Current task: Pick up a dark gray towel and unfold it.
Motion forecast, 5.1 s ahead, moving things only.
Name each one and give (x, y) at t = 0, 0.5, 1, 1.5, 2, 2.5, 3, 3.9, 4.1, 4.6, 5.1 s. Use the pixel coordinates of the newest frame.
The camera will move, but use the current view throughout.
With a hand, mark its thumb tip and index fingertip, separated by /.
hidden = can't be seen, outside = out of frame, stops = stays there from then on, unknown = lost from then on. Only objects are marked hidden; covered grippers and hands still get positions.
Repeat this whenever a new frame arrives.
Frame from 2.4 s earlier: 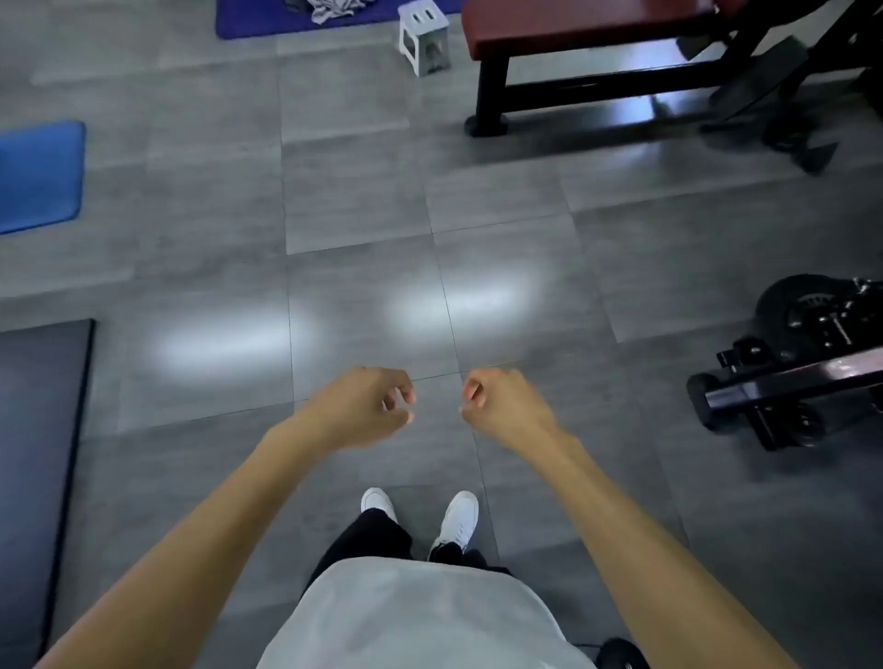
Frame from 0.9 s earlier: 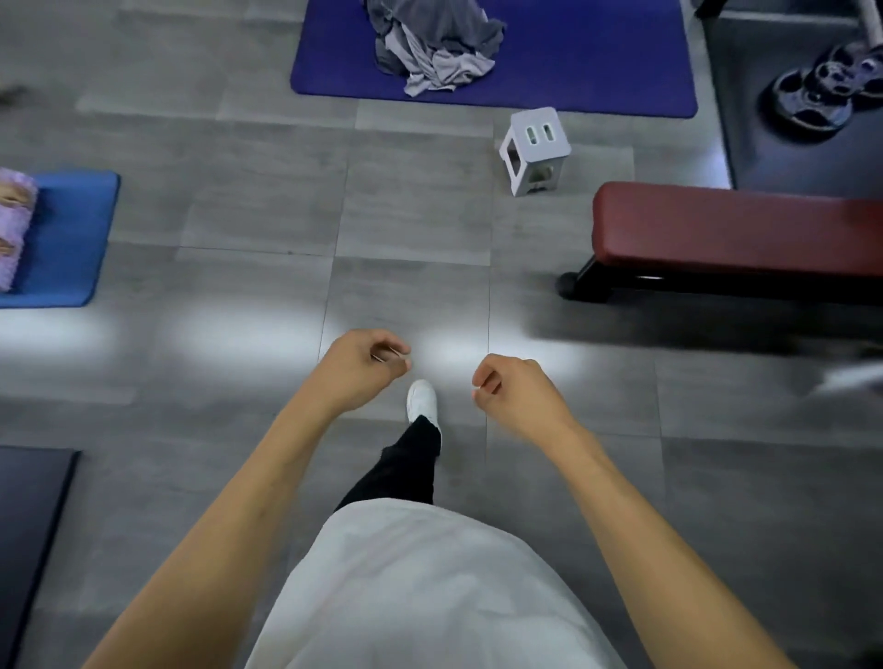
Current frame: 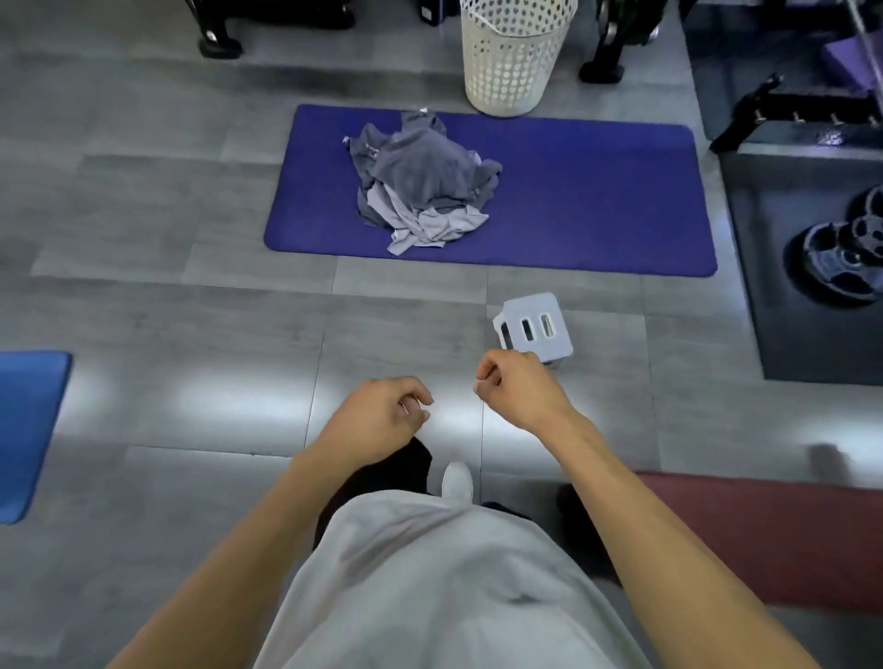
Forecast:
dark gray towel with white logo: (425, 167) (425, 167) (425, 167) (425, 167) (425, 167) (424, 169) (439, 154) (583, 198) (578, 193) (584, 185) (573, 197)
left hand: (420, 410)/(428, 408) (420, 153)/(428, 157) (459, 50)/(466, 30) (504, 43)/(508, 35) (495, 147)/(498, 143) (455, 176)/(440, 160) (470, 146)/(471, 145) (584, 171)/(584, 147) (574, 158)/(577, 155) (587, 152)/(590, 132) (575, 118)/(576, 119)
right hand: (481, 385)/(479, 384) (487, 184)/(483, 182) (522, 72)/(519, 72) (567, 47)/(566, 45) (539, 122)/(537, 121) (497, 171)/(496, 170) (515, 170)/(515, 169) (593, 165)/(591, 164) (590, 158)/(588, 144) (597, 144)/(592, 142) (594, 172)/(597, 171)

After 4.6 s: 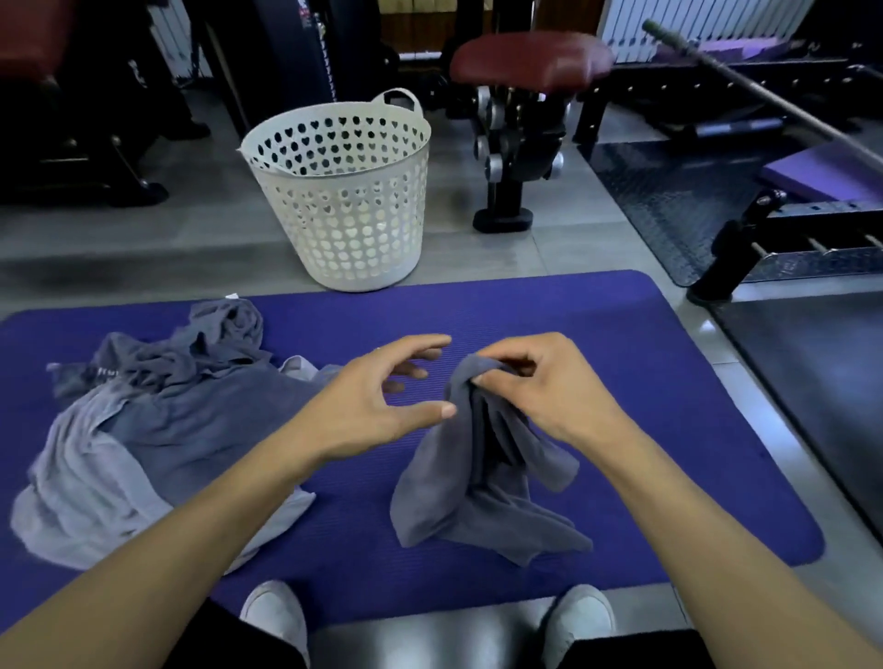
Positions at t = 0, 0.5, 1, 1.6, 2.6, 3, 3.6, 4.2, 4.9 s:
dark gray towel with white logo: (480, 469) (461, 502) (430, 473) (416, 449) (413, 454) (415, 453) (406, 445) (404, 469) (410, 460)
left hand: (453, 408)/(453, 343) (386, 317)/(382, 325) (375, 368)/(390, 374) (365, 339)/(370, 349) (357, 332)/(369, 331) (359, 350)/(352, 338) (348, 320)/(344, 307) (381, 357)/(376, 364) (364, 372)/(364, 377)
right hand: (481, 374)/(464, 373) (497, 444)/(503, 450) (450, 453)/(475, 461) (425, 406)/(439, 379) (397, 381)/(403, 375) (397, 343)/(403, 344) (441, 414)/(449, 419) (409, 344)/(419, 339) (454, 378)/(453, 390)

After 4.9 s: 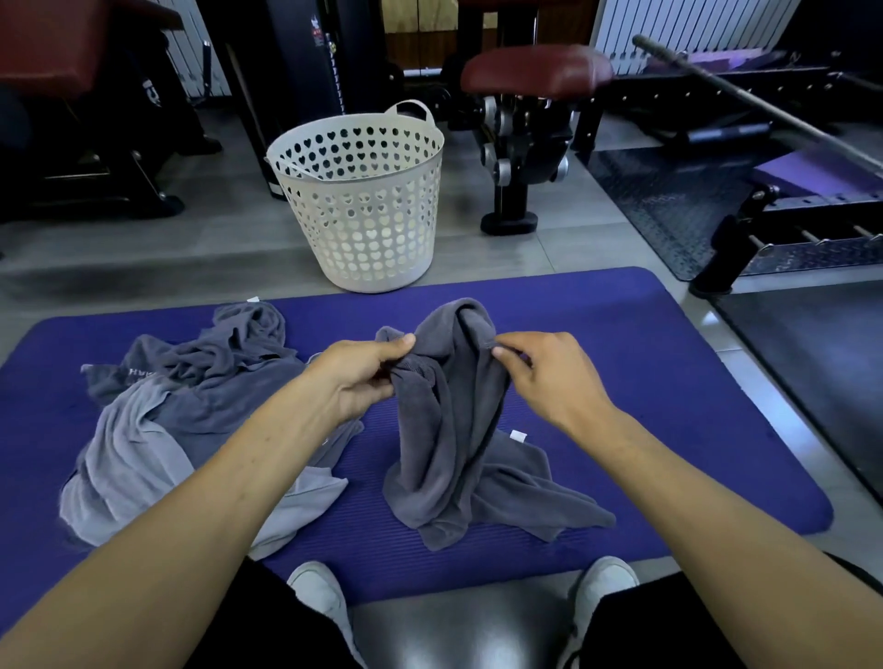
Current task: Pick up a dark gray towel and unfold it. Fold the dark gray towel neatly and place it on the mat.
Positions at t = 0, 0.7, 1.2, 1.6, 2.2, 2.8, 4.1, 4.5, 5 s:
dark gray towel with white logo: (453, 428) (462, 445) (735, 159) (659, 67) outside outside (468, 475) (441, 469) (440, 475)
left hand: (415, 343)/(415, 348) (372, 208)/(388, 204) unknown
right hand: (497, 344)/(495, 358) (593, 226)/(577, 252) unknown

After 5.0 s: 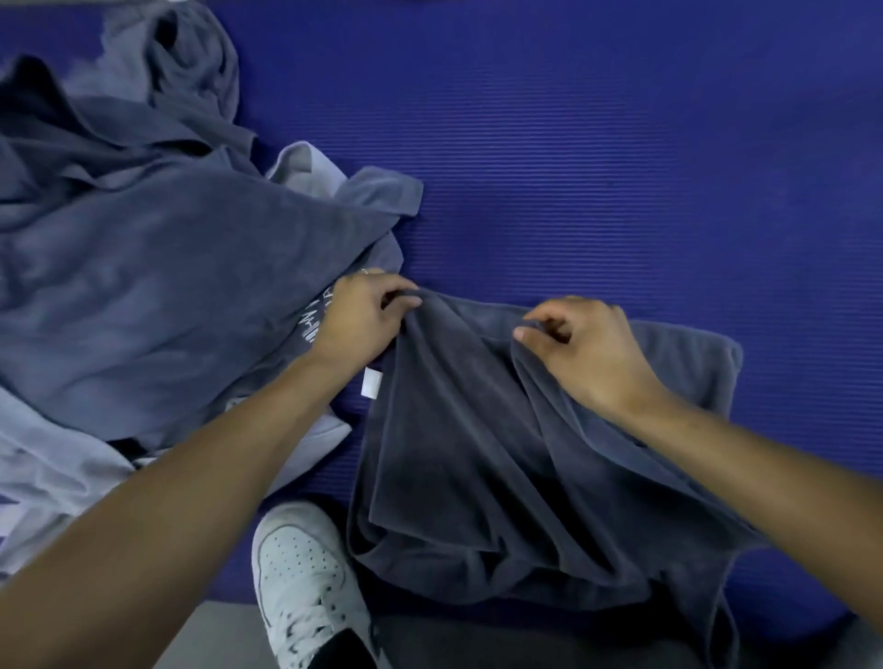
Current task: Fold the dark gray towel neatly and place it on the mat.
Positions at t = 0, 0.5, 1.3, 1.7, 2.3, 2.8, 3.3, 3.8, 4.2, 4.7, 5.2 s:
dark gray towel with white logo: (524, 455) (528, 458) (604, 472) (597, 474) (632, 507) hidden hidden hidden (857, 295) (635, 484) (634, 406)
left hand: (414, 299)/(415, 291) (421, 300)/(414, 291) (642, 354)/(629, 341) (616, 375)/(604, 384) (644, 369)/(624, 375) unknown
right hand: (518, 326)/(518, 338) (513, 333)/(509, 345) (725, 350)/(733, 351) (728, 341)/(741, 336) (878, 366)/(869, 378) unknown

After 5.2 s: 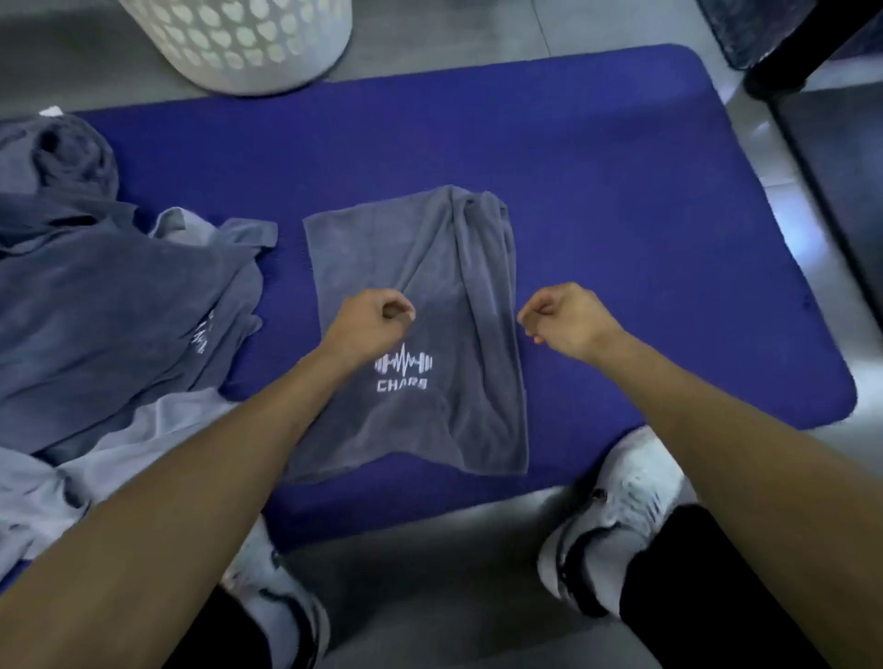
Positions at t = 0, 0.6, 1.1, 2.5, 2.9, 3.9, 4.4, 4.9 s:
dark gray towel with white logo: (421, 338) (423, 334) (438, 315) (433, 332) (420, 320) (421, 333) (435, 328) (434, 329)
left hand: (406, 319)/(414, 321) (430, 251)/(438, 217) (447, 230)/(446, 208) (318, 227)/(312, 227) (321, 187)/(315, 175) (448, 467)/(454, 467) (520, 468)/(518, 447) (524, 447)/(535, 442)
right hand: (521, 316)/(519, 324) (489, 204)/(495, 178) (529, 206)/(543, 207) (410, 240)/(413, 243) (421, 251)/(418, 252) (548, 470)/(552, 490) (541, 447)/(541, 447) (542, 453)/(540, 442)

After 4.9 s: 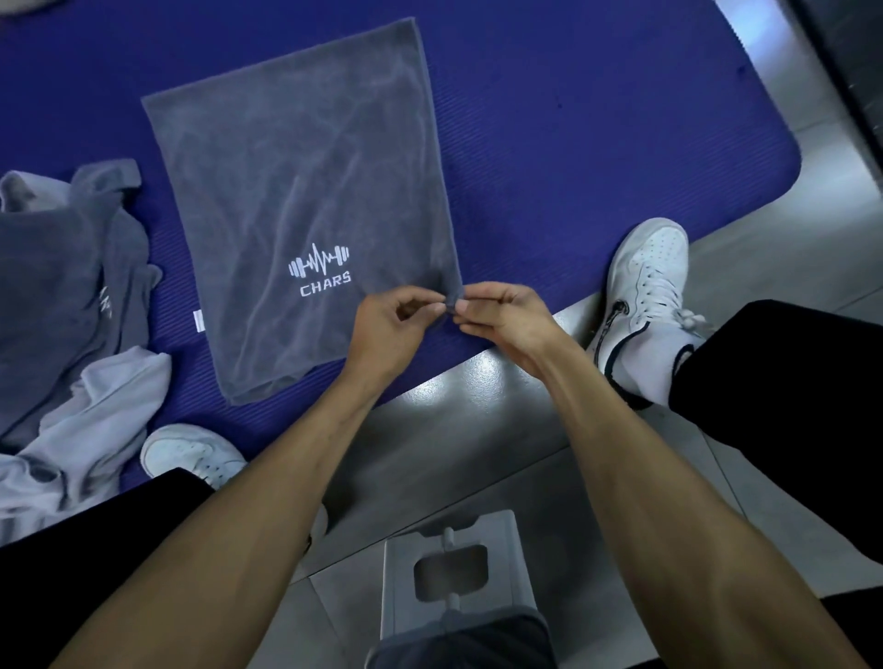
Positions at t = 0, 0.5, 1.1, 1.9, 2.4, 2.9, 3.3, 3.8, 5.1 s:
dark gray towel with white logo: (310, 214) (314, 215) (298, 213) (277, 215) (279, 211) (273, 224) (288, 274) (323, 361) (343, 265)
left hand: (437, 308)/(445, 300) (446, 309)/(459, 298) (310, 342)/(320, 350) (219, 392)/(227, 403) (233, 397)/(229, 406) (219, 375)/(225, 360) (106, 405)/(105, 404) (204, 436)/(198, 444) (399, 173)/(399, 168)
right hand: (456, 308)/(451, 298) (471, 302)/(465, 294) (367, 305)/(368, 287) (345, 333)/(343, 321) (345, 331)/(345, 322) (391, 308)/(375, 295) (459, 275)/(455, 269) (421, 380)/(418, 386) (432, 224)/(436, 234)

